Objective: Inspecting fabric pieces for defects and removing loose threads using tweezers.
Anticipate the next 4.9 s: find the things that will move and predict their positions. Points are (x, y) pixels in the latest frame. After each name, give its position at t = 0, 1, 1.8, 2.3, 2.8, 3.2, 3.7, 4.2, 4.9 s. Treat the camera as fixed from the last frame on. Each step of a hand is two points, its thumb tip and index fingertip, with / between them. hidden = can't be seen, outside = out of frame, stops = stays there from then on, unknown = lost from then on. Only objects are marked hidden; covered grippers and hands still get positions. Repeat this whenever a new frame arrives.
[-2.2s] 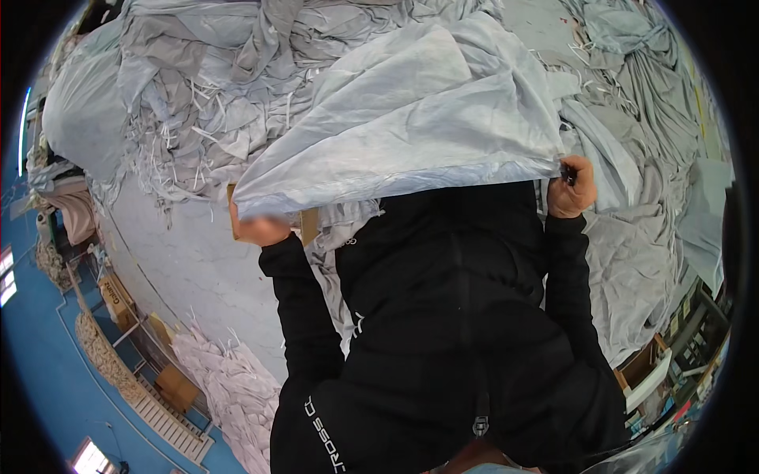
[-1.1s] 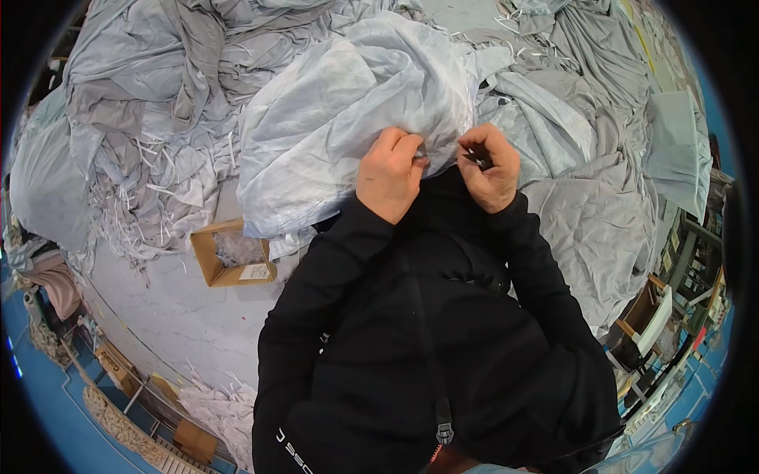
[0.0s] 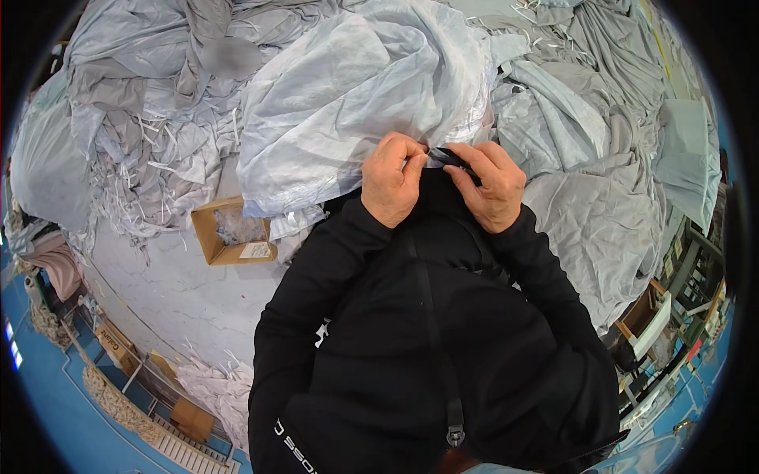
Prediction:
pale blue and gray fabric cover: (362, 97) (366, 93) (371, 96) (369, 99) (369, 99) (369, 99) (376, 93) (392, 83) (437, 61)
black tweezer-style thread snips: (451, 159) (490, 141) (481, 175) (471, 163) (458, 154) (501, 133) (472, 121) (527, 131) (510, 128)
left hand: (420, 154)/(417, 154) (284, 181)/(284, 178) (450, 163)/(451, 162) (427, 166)/(428, 171) (434, 169)/(435, 174) (192, 205)/(189, 202) (422, 163)/(430, 150) (454, 125)/(456, 118) (383, 141)/(390, 156)
right hand: (456, 168)/(459, 145) (475, 149)/(482, 131) (460, 173)/(467, 170) (460, 168)/(467, 148) (459, 159)/(463, 143) (490, 141)/(495, 130) (461, 129)/(469, 109) (511, 124)/(507, 127) (460, 161)/(470, 153)

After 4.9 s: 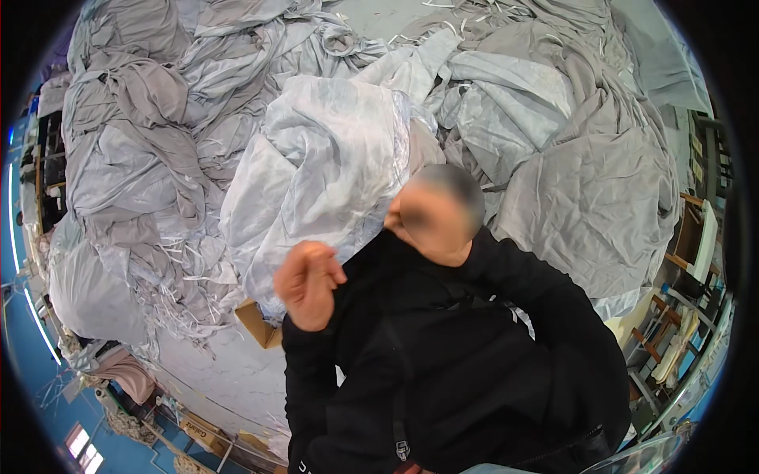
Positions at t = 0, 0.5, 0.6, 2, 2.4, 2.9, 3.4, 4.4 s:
pale blue and gray fabric cover: (320, 172) (320, 172) (320, 172) (320, 172) (320, 172) (266, 239) (254, 259) (225, 324)
black tweezer-style thread snips: (431, 168) (411, 178) (411, 177) (402, 154) (427, 155) (410, 198) (384, 198) (356, 261)
left hand: (314, 250)/(328, 255) (265, 305)/(285, 300) (273, 306)/(293, 301) (302, 328)/(315, 303) (188, 325)/(197, 323) (245, 322)/(212, 317) (289, 303)/(256, 288) (334, 290)/(299, 285)
right hand: (394, 228)/(398, 217) (410, 192)/(410, 166) (408, 189)/(408, 164) (402, 165)/(400, 148) (417, 162)/(413, 139) (396, 201)/(385, 182) (393, 198)/(357, 189) (353, 271)/(320, 256)

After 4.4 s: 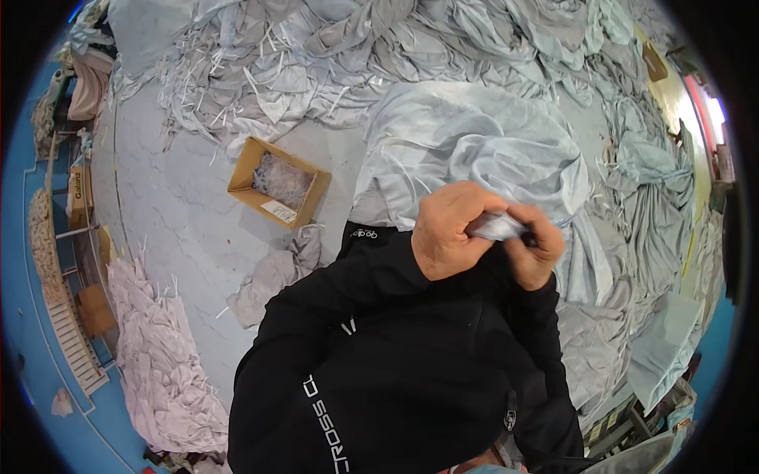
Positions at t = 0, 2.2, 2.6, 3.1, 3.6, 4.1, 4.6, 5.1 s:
pale blue and gray fabric cover: (480, 154) (514, 66) (497, 146) (497, 152) (500, 154) (513, 151) (506, 156) (515, 153)
black tweezer-style thread snips: (525, 237) hidden (668, 323) (656, 321) (646, 314) (648, 308) stops
left hand: (492, 233)/(501, 205) (214, 9)/outside (337, 145)/(337, 138) (322, 157)/(322, 154) (341, 156)/(342, 150) (518, 209)/(535, 197) (487, 145)/(486, 152) (516, 209)/(522, 202)

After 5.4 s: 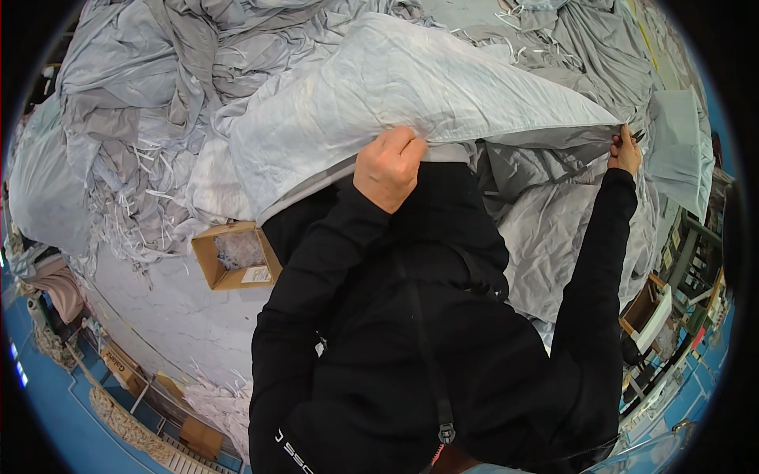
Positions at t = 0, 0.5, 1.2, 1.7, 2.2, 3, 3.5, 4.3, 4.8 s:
pale blue and gray fabric cover: (391, 85) (393, 86) (388, 88) (388, 90) (384, 91) (337, 127) (354, 108) (371, 101) (363, 107)
black tweezer-style thread snips: (636, 135) (635, 135) (634, 135) (631, 133) (629, 138) (571, 117) (438, 173) (459, 151) (469, 141)
left hand: (420, 148)/(421, 143) (422, 156)/(418, 151) (361, 152)/(364, 157) (420, 178)/(416, 173) (387, 186)/(383, 191) (220, 269)/(212, 268) (281, 193)/(272, 183) (223, 197)/(221, 189) (202, 203)/(202, 196)
right hand: (623, 124)/(625, 129) (624, 124)/(625, 129) (622, 122)/(623, 128) (618, 120)/(619, 125) (616, 127)/(617, 131) (556, 113)/(556, 101) (446, 161)/(426, 140) (377, 151)/(370, 140) (454, 143)/(455, 134)

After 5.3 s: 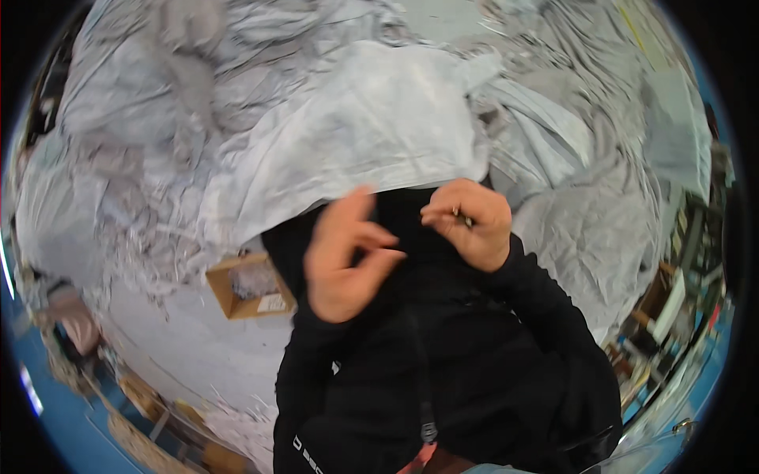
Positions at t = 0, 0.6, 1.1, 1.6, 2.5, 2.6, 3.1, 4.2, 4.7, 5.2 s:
pale blue and gray fabric cover: (362, 130) (362, 130) (334, 134) (333, 128) (359, 125) (359, 123) (378, 128) (359, 121) stops
black tweezer-style thread snips: (461, 217) (371, 208) (336, 179) hidden hidden hidden (562, 46) (411, 117) (402, 124) (400, 124)
left hand: (368, 244)/(356, 206) (244, 288)/(245, 287) (242, 275)/(221, 271) (287, 229)/(274, 218) (255, 260)/(252, 256) (269, 258)/(266, 252) (265, 243)/(265, 244) (346, 162)/(344, 151) (322, 157)/(323, 160) (306, 147)/(306, 149)
right hand: (437, 212)/(438, 208) (355, 220)/(347, 208) (350, 173)/(333, 170) (458, 49)/(464, 40) (601, 40)/(605, 36) (557, 28)/(563, 27) (547, 40)/(554, 41) (405, 115)/(402, 108) (391, 121)/(388, 114) (390, 121)/(386, 113)

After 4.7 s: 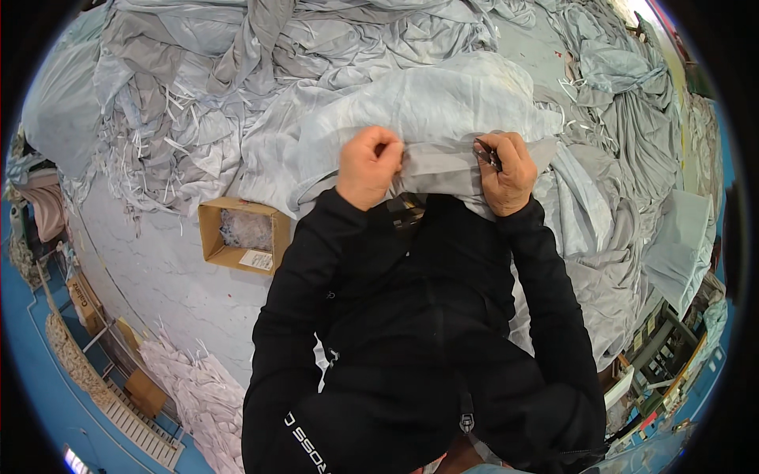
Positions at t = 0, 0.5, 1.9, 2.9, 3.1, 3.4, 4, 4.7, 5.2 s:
pale blue and gray fabric cover: (415, 116) (415, 117) (412, 117) (375, 136) (365, 137) (374, 128) (374, 127) (354, 148) (354, 151)
black tweezer-style thread snips: (492, 156) (490, 155) (486, 154) (485, 154) (425, 160) (404, 148) (406, 139) (432, 131) (480, 172)
left hand: (400, 148)/(399, 151) (394, 132)/(393, 134) (393, 141)/(392, 142) (233, 219)/(225, 213) (319, 187)/(320, 177) (383, 168)/(377, 161) (374, 163)/(369, 164) (305, 201)/(287, 192) (321, 180)/(312, 167)
right hand: (482, 148)/(485, 141) (481, 148)/(484, 140) (477, 148)/(480, 139) (474, 147)/(472, 132) (428, 155)/(418, 136) (402, 157)/(401, 149) (393, 151)/(401, 161) (415, 149)/(417, 151) (451, 182)/(457, 188)

